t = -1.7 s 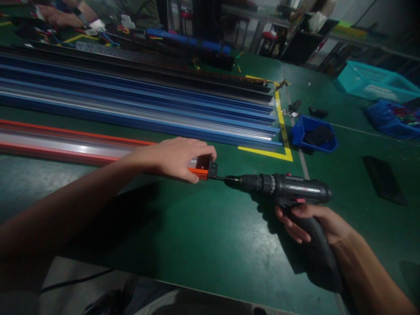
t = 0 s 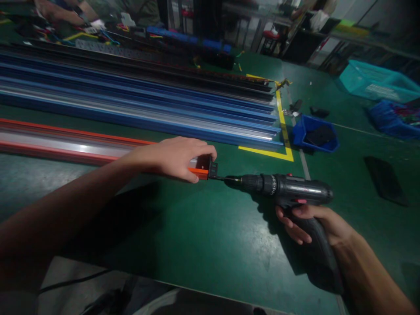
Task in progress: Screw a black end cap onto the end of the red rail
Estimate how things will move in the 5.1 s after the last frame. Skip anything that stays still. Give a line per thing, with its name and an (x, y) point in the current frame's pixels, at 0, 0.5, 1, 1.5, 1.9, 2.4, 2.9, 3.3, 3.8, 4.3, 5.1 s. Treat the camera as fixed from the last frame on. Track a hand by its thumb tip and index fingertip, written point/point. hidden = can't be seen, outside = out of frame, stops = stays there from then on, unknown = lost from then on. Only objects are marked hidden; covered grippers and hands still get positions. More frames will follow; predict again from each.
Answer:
right hand: (295, 212)/(280, 215) (294, 213)/(280, 215) (295, 213)/(280, 215) (295, 212)/(281, 216) (295, 213)/(281, 216) (294, 213)/(281, 216) (296, 214)/(273, 211) (296, 213)/(282, 219) stops

